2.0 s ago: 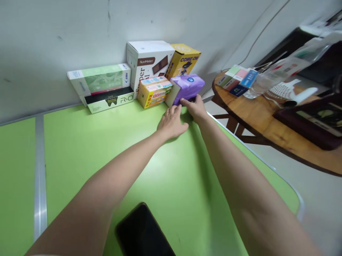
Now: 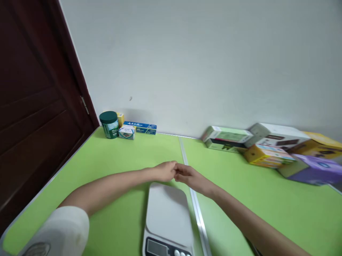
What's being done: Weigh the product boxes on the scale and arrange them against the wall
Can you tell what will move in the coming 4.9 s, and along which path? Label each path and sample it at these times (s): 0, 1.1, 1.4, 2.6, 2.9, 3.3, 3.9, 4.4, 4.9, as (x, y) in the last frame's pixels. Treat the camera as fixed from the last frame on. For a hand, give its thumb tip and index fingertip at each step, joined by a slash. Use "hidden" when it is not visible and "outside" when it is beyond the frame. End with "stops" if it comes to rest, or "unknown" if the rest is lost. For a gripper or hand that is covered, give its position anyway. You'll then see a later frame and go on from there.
white and blue soap box: (127, 132) (140, 148) (156, 164) (202, 200) (242, 184) (246, 168) (250, 139) (249, 140) (242, 139)
left hand: (176, 175)/(182, 174) (140, 158)/(134, 144) (154, 191)/(142, 164) unknown
right hand: (175, 178)/(168, 173) (150, 158)/(142, 146) (175, 184)/(163, 160) (209, 212)/(202, 187) (255, 196)/(250, 178) (259, 176)/(256, 169) (241, 152)/(250, 139) (237, 157)/(240, 144) (197, 175)/(186, 163)

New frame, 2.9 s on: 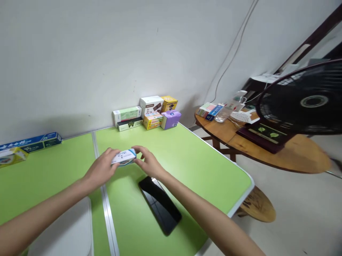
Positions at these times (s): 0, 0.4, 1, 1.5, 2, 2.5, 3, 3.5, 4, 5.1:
white and blue soap box: (124, 157) (138, 138) (139, 114) stops
yellow and white soap box: (12, 157) (12, 157) (12, 157) (12, 157) (12, 157) (12, 157) (23, 156) (27, 171) (44, 213) (73, 194)
left hand: (117, 161)/(121, 153) (132, 141)/(135, 135) (134, 117)/(137, 112) (130, 122)/(135, 114) (91, 167)/(99, 157) (16, 180)/(2, 167) (16, 170)/(1, 163) (25, 188)/(10, 174) outside/(21, 231) (61, 210)/(61, 195)
right hand: (134, 160)/(129, 148) (144, 140)/(143, 135) (136, 127)/(138, 115) (136, 132)/(135, 120) (91, 172)/(84, 165) (29, 179)/(33, 162) (27, 167)/(30, 151) (29, 181)/(27, 168) (44, 254)/(41, 210) (91, 196)/(85, 179)

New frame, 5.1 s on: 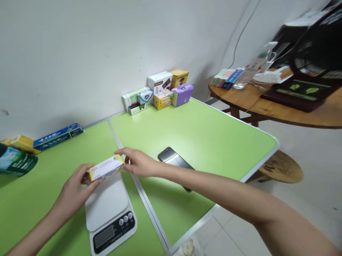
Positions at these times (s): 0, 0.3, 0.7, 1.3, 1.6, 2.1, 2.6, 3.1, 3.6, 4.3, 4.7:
yellow and white soap box: (106, 168) (139, 126) (149, 108) (151, 104) (149, 108) stops
long blue toothpaste box: (58, 137) (58, 137) (58, 137) (58, 137) (58, 137) (58, 137) (58, 137) (62, 139) (74, 150) (101, 193) (102, 193)
left hand: (101, 178)/(98, 170) (137, 131)/(132, 126) (147, 113)/(144, 109) (145, 112)/(146, 110) (145, 117)/(147, 114) (114, 148)/(120, 142) (62, 160)/(63, 148) (64, 146)/(63, 139) (70, 154)/(72, 146) (91, 211)/(96, 186) (54, 235)/(57, 197)
right hand: (122, 167)/(114, 155) (149, 128)/(149, 120) (153, 115)/(155, 107) (152, 115)/(150, 107) (150, 119)/(147, 111) (113, 153)/(103, 151) (88, 148)/(81, 142) (84, 137)/(77, 134) (93, 141)/(85, 138) (131, 187)/(115, 176) (138, 176)/(129, 158)

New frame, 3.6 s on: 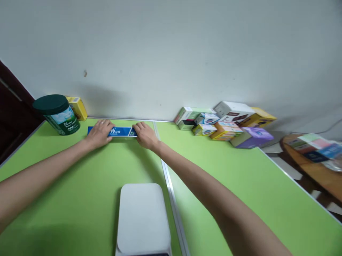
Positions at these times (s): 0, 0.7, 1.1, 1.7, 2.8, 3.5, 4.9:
long blue toothpaste box: (115, 132) (142, 207) (140, 206) (144, 196) (205, 102) stops
left hand: (111, 136)/(116, 128) (131, 229)/(142, 197) (83, 230)/(94, 181) unknown
right hand: (138, 135)/(132, 127) (191, 232)/(173, 203) (202, 221)/(188, 184) (198, 218)/(188, 193) (236, 105)/(232, 100) (206, 125)/(200, 123) (85, 170)/(92, 147)

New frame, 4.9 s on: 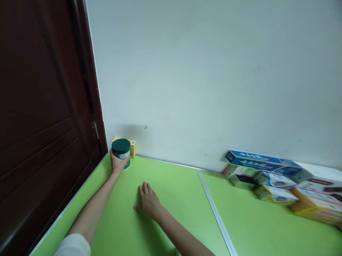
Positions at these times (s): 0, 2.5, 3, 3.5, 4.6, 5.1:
green lidded jar: (121, 153) outside outside outside stops
yellow snack box with red oval logo: (130, 147) (130, 147) (130, 147) (130, 147) (125, 148) (123, 150)
right hand: (135, 208)/(140, 185) outside outside (336, 243)/(340, 232) (146, 186)/(144, 173) (146, 187)/(143, 174)

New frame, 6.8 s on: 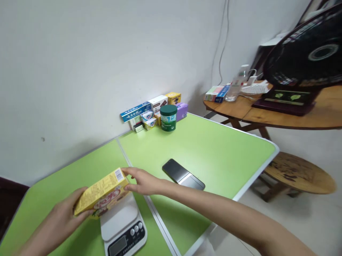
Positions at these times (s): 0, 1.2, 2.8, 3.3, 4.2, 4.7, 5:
yellow snack box with red oval logo: (103, 193) (148, 124) (126, 182) (135, 181) (80, 164) (67, 162) (64, 162)
left hand: (90, 205)/(91, 190) (147, 129)/(137, 120) (100, 206)/(99, 186) (93, 234)/(92, 201) (64, 187)/(48, 183) (61, 182)/(48, 176) (62, 180)/(48, 177)
right hand: (125, 189)/(116, 171) (160, 135)/(159, 124) (130, 187)/(124, 169) (138, 196)/(137, 178) (67, 176)/(72, 167) (61, 171)/(65, 165) (61, 173)/(64, 170)

